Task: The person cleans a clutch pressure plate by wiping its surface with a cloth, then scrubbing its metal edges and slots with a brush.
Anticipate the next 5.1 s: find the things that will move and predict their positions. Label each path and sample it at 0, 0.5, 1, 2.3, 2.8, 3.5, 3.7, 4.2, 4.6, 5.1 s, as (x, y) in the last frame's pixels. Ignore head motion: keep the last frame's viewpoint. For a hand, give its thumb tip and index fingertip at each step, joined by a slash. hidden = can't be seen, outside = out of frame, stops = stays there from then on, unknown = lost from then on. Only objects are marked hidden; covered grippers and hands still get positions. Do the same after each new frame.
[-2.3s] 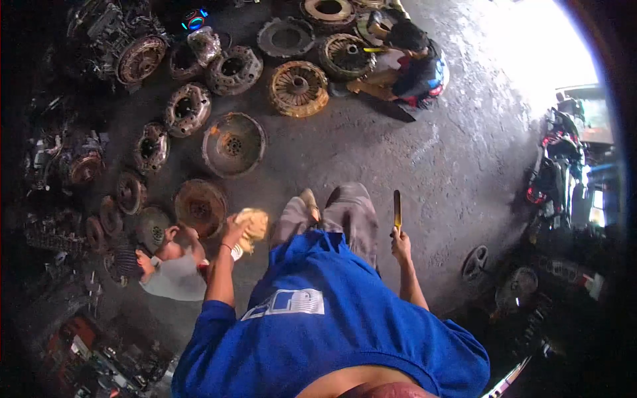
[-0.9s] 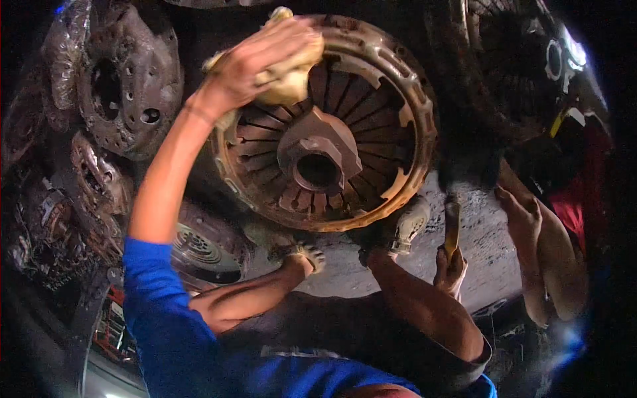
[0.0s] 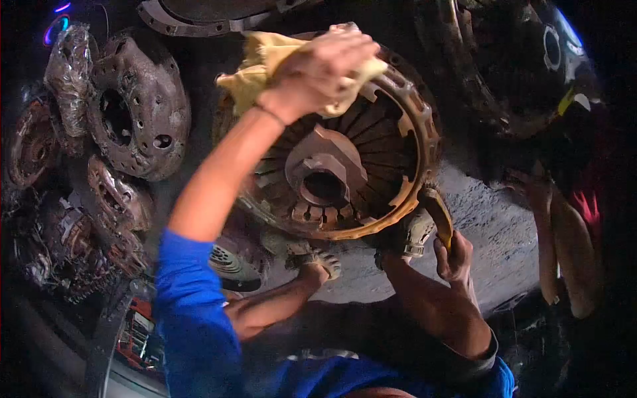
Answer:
yellow cloth rag: (289, 72) (282, 88) (236, 116) (280, 71) (225, 103) (247, 143) (243, 231) (225, 150) (238, 234) (217, 299)
yellow-handled wire brush: (440, 219) (437, 209) (444, 200) (461, 193) (464, 186) (454, 147) (456, 126) (470, 214) (447, 247) (447, 247)
left hand: (349, 75)/(368, 48) (286, 84)/(297, 54) (227, 106)/(234, 78) (261, 83)/(268, 55) (252, 94)/(266, 69) (239, 154)/(236, 134) (232, 232)/(231, 212) (239, 181)/(241, 161) (232, 250)/(225, 237) (189, 326)/(157, 323)
right hand: (440, 241)/(445, 239) (437, 234)/(443, 235) (443, 231)/(445, 226) (457, 225)/(458, 222) (458, 222)/(458, 218) (445, 192)/(442, 183) (458, 175)/(451, 164) (458, 240)/(459, 239) (441, 270)/(450, 257) (194, 268)/(163, 256)

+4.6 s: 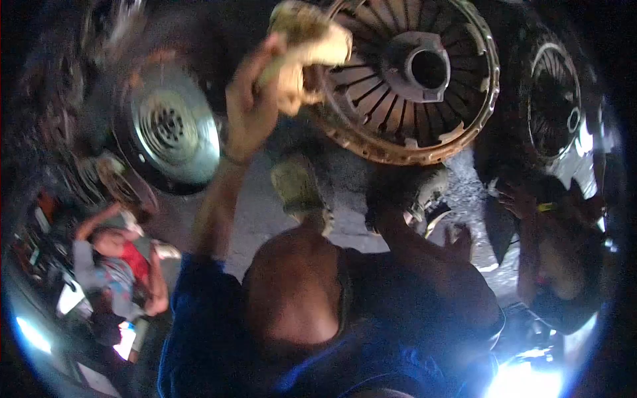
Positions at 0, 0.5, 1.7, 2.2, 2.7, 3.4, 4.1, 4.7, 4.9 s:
yellow cloth rag: (304, 52) (270, 68) (302, 40) (350, 136) (408, 173) (435, 156) (483, 157) (481, 130) (466, 153)
left hand: (271, 70)/(277, 48) (155, 81)/(85, 41) (277, 154)/(281, 151) (267, 143)/(267, 142) (262, 107)/(264, 102) (261, 53)/(264, 43) (344, 4)/outside (331, 7)/outside (320, 17)/(316, 4)
right hand: (460, 226)/(467, 218) outside (319, 65)/(308, 56) (343, 158)/(325, 147) (385, 179)/(388, 159) (434, 168)/(446, 147) (486, 145)/(506, 138) (497, 104)/(508, 93) (458, 161)/(478, 145)

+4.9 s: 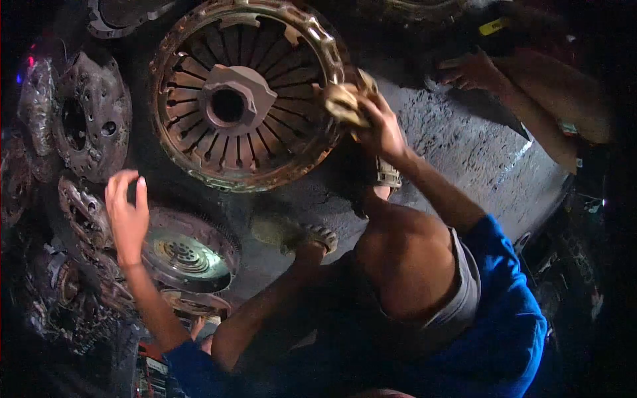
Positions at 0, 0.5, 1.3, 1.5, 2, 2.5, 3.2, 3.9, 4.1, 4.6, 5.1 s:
yellow cloth rag: (348, 101) (280, 9) (296, 27) (200, 22) (258, 7) outside outside (341, 47) (368, 83) (383, 79) (375, 96)
left hand: (141, 182)/(135, 175) (186, 267)/(174, 239) (188, 274)/(173, 234) (207, 281)/(192, 234) (206, 292)/(190, 250) (217, 287)/(203, 246) (223, 285)/(211, 246) (236, 274)/(224, 240) (232, 272)/(223, 238) (225, 266)/(217, 228) (258, 253)/(254, 215)
right hand: (352, 113)/(347, 84) (293, 19)/(280, 2) (315, 39)/(277, 18) (205, 20)/(180, 12) (279, 11)/outside outside outside (360, 67)/(353, 45) (383, 92)/(373, 74) (381, 78)/(371, 60) (379, 109)/(369, 91)

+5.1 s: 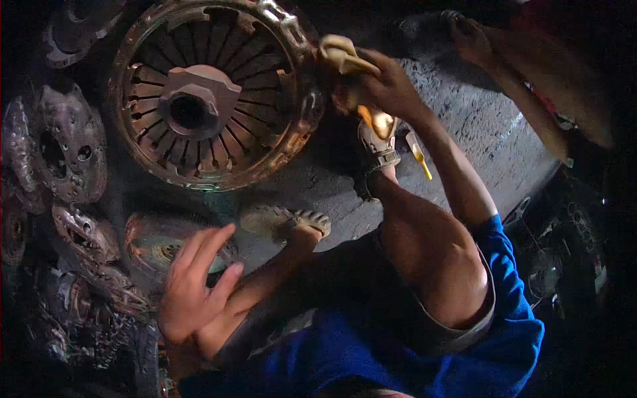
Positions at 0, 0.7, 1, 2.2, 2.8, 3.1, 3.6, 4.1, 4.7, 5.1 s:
yellow cloth rag: (350, 75) (321, 133) (339, 126) (254, 192) (302, 152) (253, 193) (321, 119) (319, 124) (314, 90) (322, 113)
left hand: (238, 267)/(228, 228) (263, 256)/(256, 234) (253, 249)/(244, 230) (236, 254)/(224, 238) (230, 246)/(216, 230) (227, 248)/(215, 235) (220, 237)/(207, 219) (223, 239)/(212, 223) (224, 234)/(212, 216) (219, 228)/(208, 209)
right hand: (356, 89)/(343, 70) (330, 138)/(326, 122) (345, 150)/(342, 130) (276, 189)/(259, 181) (317, 164)/(297, 152) (280, 192)/(259, 187) (338, 126)/(323, 111) (336, 131)/(315, 120) (331, 106)/(323, 94) (347, 116)/(329, 98)

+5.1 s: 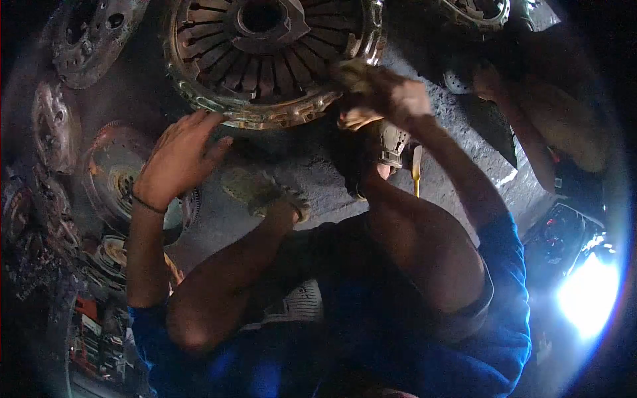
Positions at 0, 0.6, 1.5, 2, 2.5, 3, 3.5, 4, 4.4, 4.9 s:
yellow cloth rag: (358, 92) (273, 138) (212, 96) outside (201, 14) outside (347, 79) outside outside outside
left hand: (223, 141)/(218, 118) (235, 124)/(225, 103) (201, 115)/(197, 73) outside (187, 32)/(189, 22) outside (301, 54)/(330, 37) (191, 97)/(179, 81) (214, 117)/(212, 107) (224, 112)/(226, 105)
right hand: (379, 104)/(371, 82) (293, 148)/(280, 118) (428, 170)/(430, 169) (416, 158)/(417, 156) (426, 162)/(427, 161) (438, 101)/(439, 96) (394, 42)/(316, 25) outside outside (337, 9)/outside

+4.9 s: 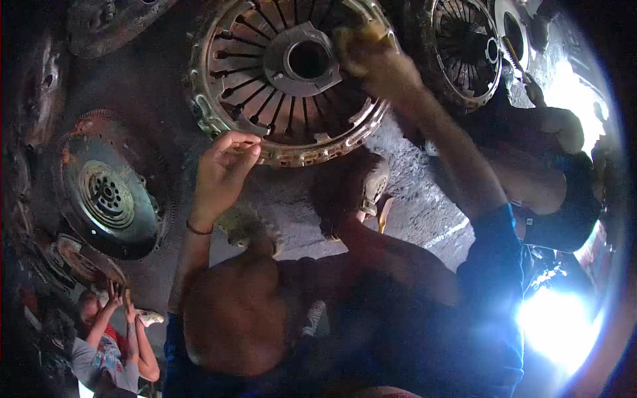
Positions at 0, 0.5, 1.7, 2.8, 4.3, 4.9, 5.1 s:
yellow cloth rag: (358, 48) (364, 35) (272, 114) (220, 37) (287, 116) (335, 104) (381, 31)
left hand: (257, 147)/(257, 140) (258, 151)/(258, 144) (245, 158)/(246, 148) (234, 160)/(235, 151) (218, 157)/(221, 152) (218, 156)/(221, 150) (234, 151)/(237, 146)
right hand: (367, 73)/(354, 57) (368, 72)/(356, 55) (278, 139)/(281, 114) (227, 65)/(227, 49) (302, 149)/(297, 125) (350, 106)/(349, 86) (367, 47)/(378, 25)

